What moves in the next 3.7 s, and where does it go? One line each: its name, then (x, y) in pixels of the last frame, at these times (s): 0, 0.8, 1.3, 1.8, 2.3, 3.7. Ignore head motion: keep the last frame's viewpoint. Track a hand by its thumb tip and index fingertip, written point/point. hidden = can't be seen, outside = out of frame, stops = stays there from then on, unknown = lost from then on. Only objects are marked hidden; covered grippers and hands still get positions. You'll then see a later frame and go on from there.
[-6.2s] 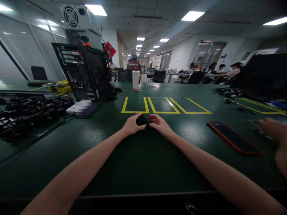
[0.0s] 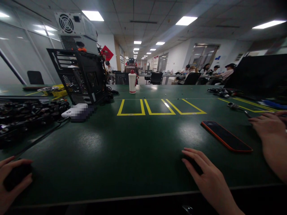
black computer mouse: hidden hidden (131, 131) (136, 126) (136, 128) (135, 131)
black mouse cover: (194, 165) (190, 164) (141, 132) (143, 125) hidden hidden
right hand: (185, 161)/(182, 152) (182, 162)/(179, 153) (138, 136)/(138, 127) (142, 128)/(141, 120) (142, 134)/(138, 122) (143, 135)/(141, 126)

